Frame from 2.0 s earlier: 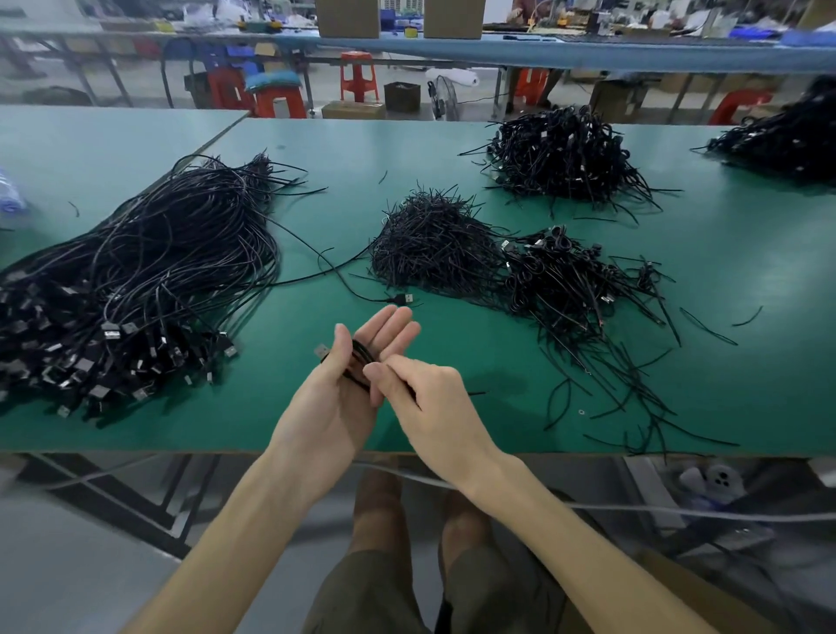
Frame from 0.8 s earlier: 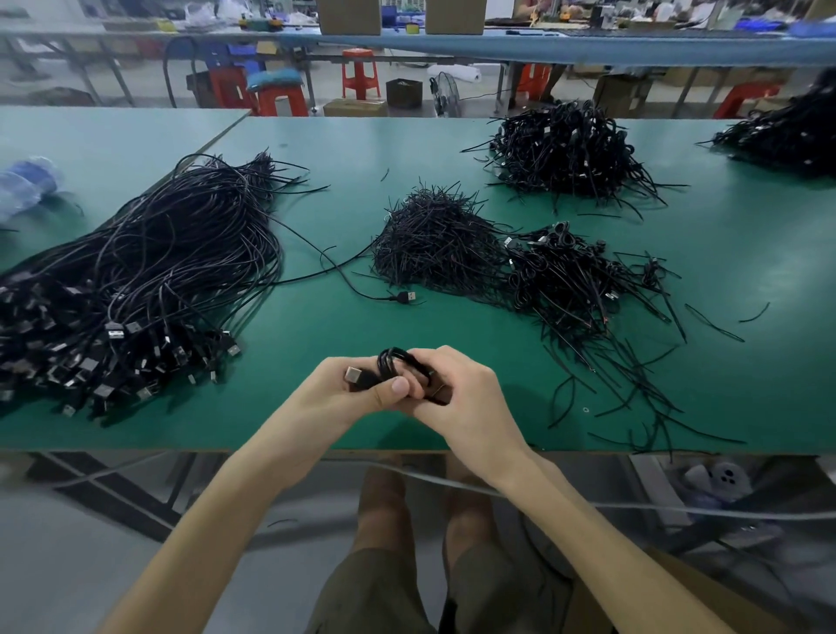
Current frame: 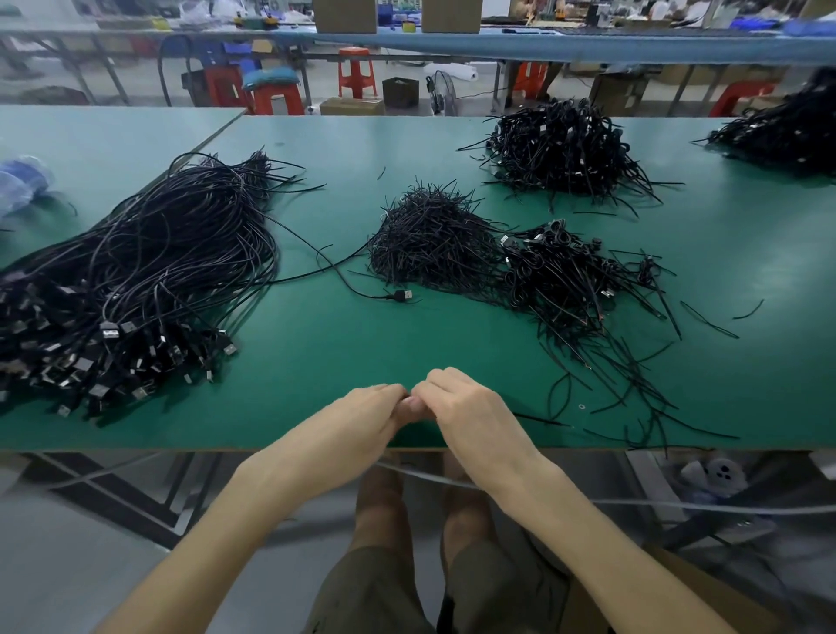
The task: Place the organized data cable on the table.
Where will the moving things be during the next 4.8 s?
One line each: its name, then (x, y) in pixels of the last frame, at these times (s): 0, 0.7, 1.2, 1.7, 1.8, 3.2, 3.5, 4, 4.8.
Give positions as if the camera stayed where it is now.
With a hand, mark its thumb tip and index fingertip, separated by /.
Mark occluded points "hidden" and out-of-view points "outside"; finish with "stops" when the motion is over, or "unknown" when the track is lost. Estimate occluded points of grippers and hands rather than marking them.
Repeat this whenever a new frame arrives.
black USB data cable: (409, 396) (373, 292) (380, 295) (381, 298) (380, 297) (396, 306) (405, 320) (405, 329) (396, 323)
black twist tie: hidden hidden hidden (464, 289) (461, 290) (397, 329) (392, 332) stops
left hand: (411, 399)/(392, 422) (364, 299)/(373, 326) (370, 300)/(378, 330) (371, 301)/(381, 332) (370, 301)/(380, 332) (384, 304)/(384, 339) (394, 315)/(385, 346) (393, 319)/(404, 349) (384, 315)/(382, 350)
right hand: (424, 407)/(420, 408) (448, 290)/(463, 285) (440, 269)/(441, 280) (463, 289)/(458, 295) (462, 290)/(457, 295) (400, 336)/(406, 340) (388, 335)/(402, 305) (382, 354)/(388, 320) (399, 340)/(396, 339)

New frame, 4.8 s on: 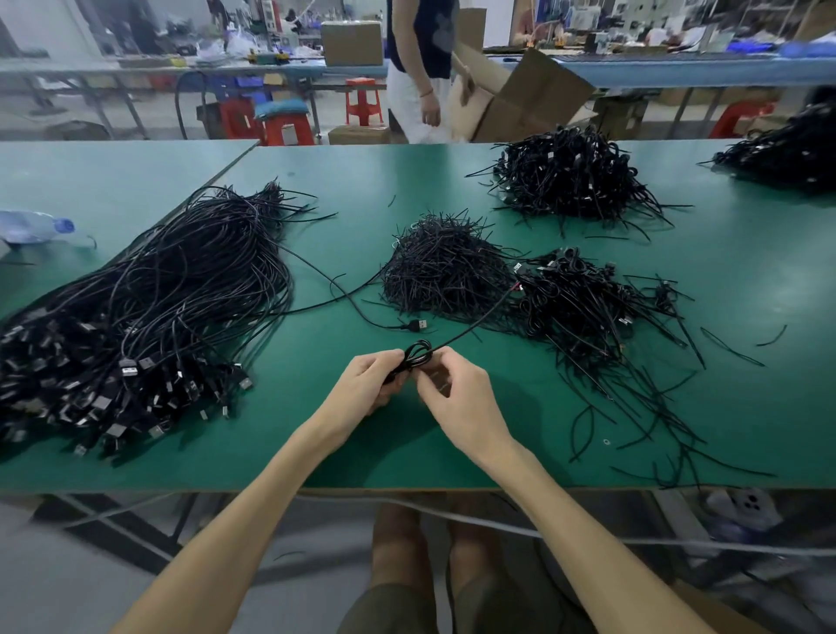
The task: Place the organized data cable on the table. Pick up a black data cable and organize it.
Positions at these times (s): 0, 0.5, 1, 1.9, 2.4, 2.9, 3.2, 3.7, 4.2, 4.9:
black USB data cable: (413, 357) (418, 358) (415, 367) (429, 335) (429, 349) (427, 359) (421, 356) (428, 344) (417, 347) (556, 273)
black USB data cable: (355, 306) (355, 306) (355, 306) (355, 306) (355, 306) (355, 306) (355, 306) (355, 306) (355, 306) (387, 334)
left hand: (401, 349)/(400, 385) (405, 349)/(398, 388) (396, 355)/(411, 337) (430, 337)/(427, 329) (430, 360)/(431, 351) (404, 353)/(441, 356) (422, 363)/(425, 353) (429, 343)/(418, 339) (416, 370)/(435, 357) (391, 336)/(386, 330)
right hand: (417, 374)/(413, 373) (417, 379)/(429, 384) (430, 373)/(435, 377) (437, 361)/(442, 374) (432, 369)/(437, 376) (430, 366)/(437, 375) (427, 366)/(433, 376) (430, 363)/(433, 377) (429, 355)/(435, 356) (561, 290)/(550, 260)

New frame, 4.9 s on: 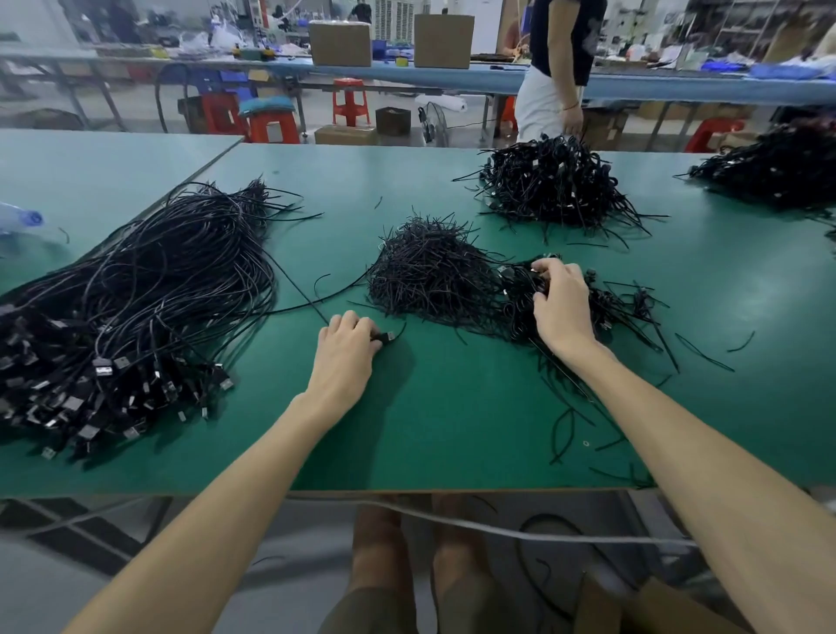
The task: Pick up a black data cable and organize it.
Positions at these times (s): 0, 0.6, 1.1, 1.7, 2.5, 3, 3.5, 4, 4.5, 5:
black USB data cable: (372, 336) (438, 370) (419, 387) (412, 371) (394, 375) (402, 369) (410, 378) (380, 373) (394, 373) (402, 379)
left hand: (376, 338)/(371, 332) (478, 348)/(474, 381) (414, 319)/(429, 372) (425, 378)/(430, 410) (394, 363)/(420, 359) (406, 366)/(416, 410) (425, 382)/(412, 417) (382, 349)/(424, 352) (382, 351)/(388, 382) (394, 379)/(411, 391)
right hand: (544, 295)/(533, 265) (450, 374)/(441, 330) (421, 404)/(436, 444) (433, 360)/(432, 409) (418, 341)/(426, 396) (416, 369)/(456, 381) (424, 355)/(442, 394) (395, 384)/(389, 405) (391, 405)/(381, 366) (407, 403)/(397, 388)

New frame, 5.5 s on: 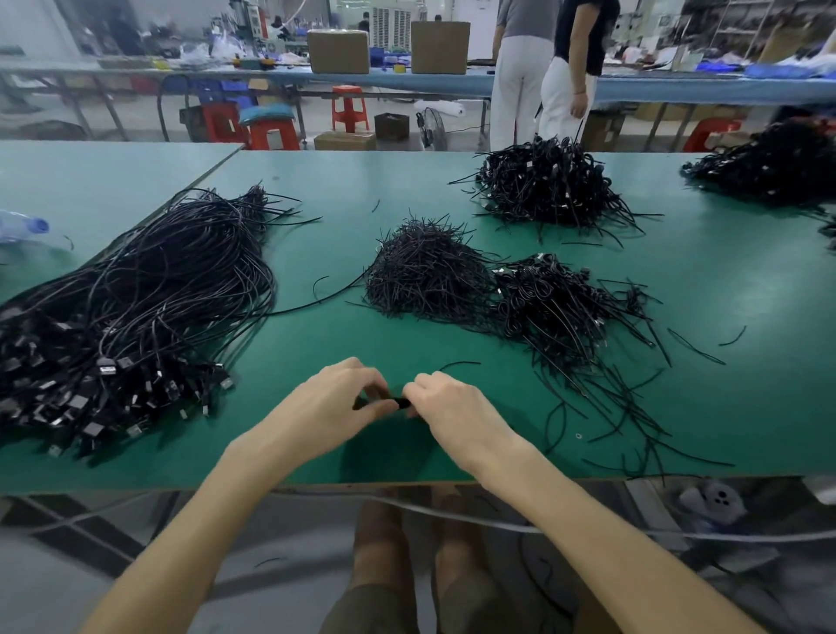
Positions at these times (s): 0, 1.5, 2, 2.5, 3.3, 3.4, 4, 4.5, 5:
black USB data cable: (392, 403) (364, 339) (371, 340) (379, 346) (393, 373) (391, 369) (386, 363) (393, 363) (385, 380)
black twist tie: hidden (439, 292) (398, 344) (380, 367) (382, 371) (383, 372) (384, 376) (391, 377) (394, 377)
left hand: (396, 403)/(384, 400) (359, 342)/(360, 375) (367, 342)/(365, 372) (368, 342)/(368, 383) (391, 356)/(377, 395) (388, 352)/(383, 392) (382, 348)/(369, 388) (385, 353)/(381, 393) (364, 380)/(410, 358)
right hand: (427, 399)/(412, 402) (445, 292)/(445, 308) (417, 351)/(412, 363) (386, 367)/(391, 382) (367, 390)/(374, 358) (368, 388)/(376, 360) (387, 378)/(392, 380) (394, 380)/(401, 383) (397, 384)/(400, 385)

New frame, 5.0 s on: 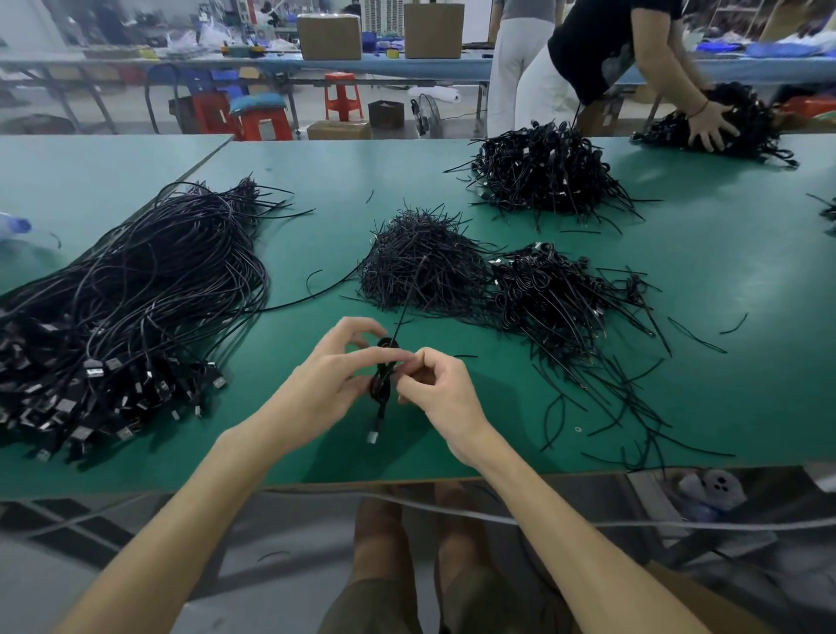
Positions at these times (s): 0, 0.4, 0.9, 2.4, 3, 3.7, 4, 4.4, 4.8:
black USB data cable: (383, 376) (392, 381) (416, 352) (432, 363) (420, 336) (541, 266) (541, 270) hidden hidden
black USB data cable: hidden hidden hidden hidden hidden hidden hidden (256, 314) (356, 348)
left hand: (361, 377)/(408, 354) (380, 377)/(386, 365) (400, 343)/(396, 367) (434, 340)/(401, 353) (408, 329)/(401, 337) (213, 362)/(198, 348) (209, 362)/(207, 359) (259, 344)/(262, 345) (348, 369)/(373, 368)
right hand: (396, 380)/(399, 381) (391, 381)/(395, 380) (408, 367)/(405, 368) (407, 379)/(405, 375) (418, 359)/(411, 364) (539, 237)/(542, 235) (555, 272)/(568, 230) (460, 350)/(448, 328) (380, 388)/(368, 336)

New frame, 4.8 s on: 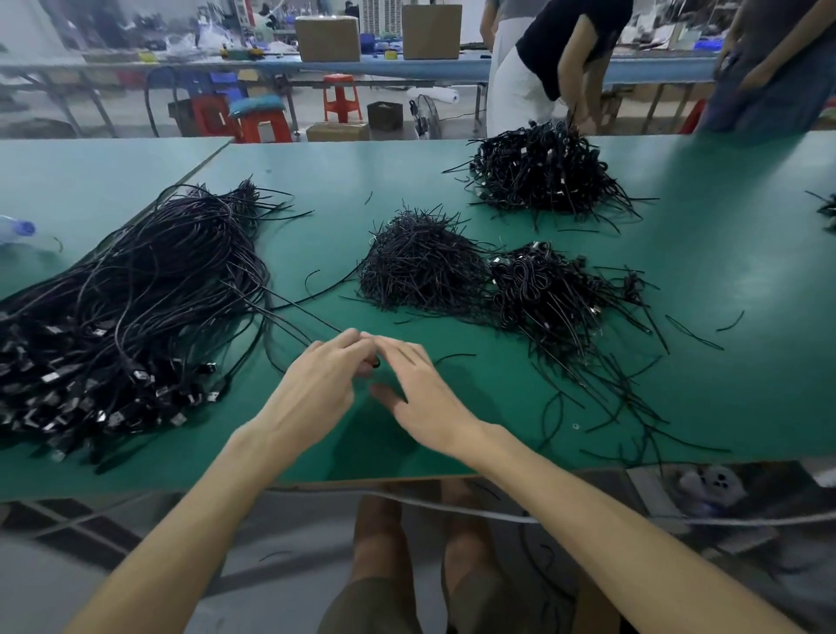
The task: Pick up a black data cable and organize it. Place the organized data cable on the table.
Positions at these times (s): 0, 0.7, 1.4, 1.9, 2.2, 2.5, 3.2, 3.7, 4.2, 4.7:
black USB data cable: (355, 348) (402, 355) (427, 413) (381, 368) (351, 373) (402, 382) (357, 348) (383, 360) (364, 369) (370, 359)
left hand: (347, 368)/(372, 367) (365, 341)/(379, 331) (420, 427)/(408, 457) (388, 373)/(409, 388) (331, 331)/(360, 332) (399, 398)/(387, 431) (326, 321)/(347, 328) (389, 372)/(406, 385) (354, 340)/(373, 343) (370, 346)/(393, 358)
right hand: (379, 386)/(367, 336) (419, 375)/(432, 411) (420, 382)/(449, 410) (392, 356)/(401, 399) (374, 389)/(386, 421) (384, 369)/(424, 395) (383, 366)/(407, 411) (391, 329)/(407, 379) (378, 361)/(382, 383) (376, 383)/(373, 358)

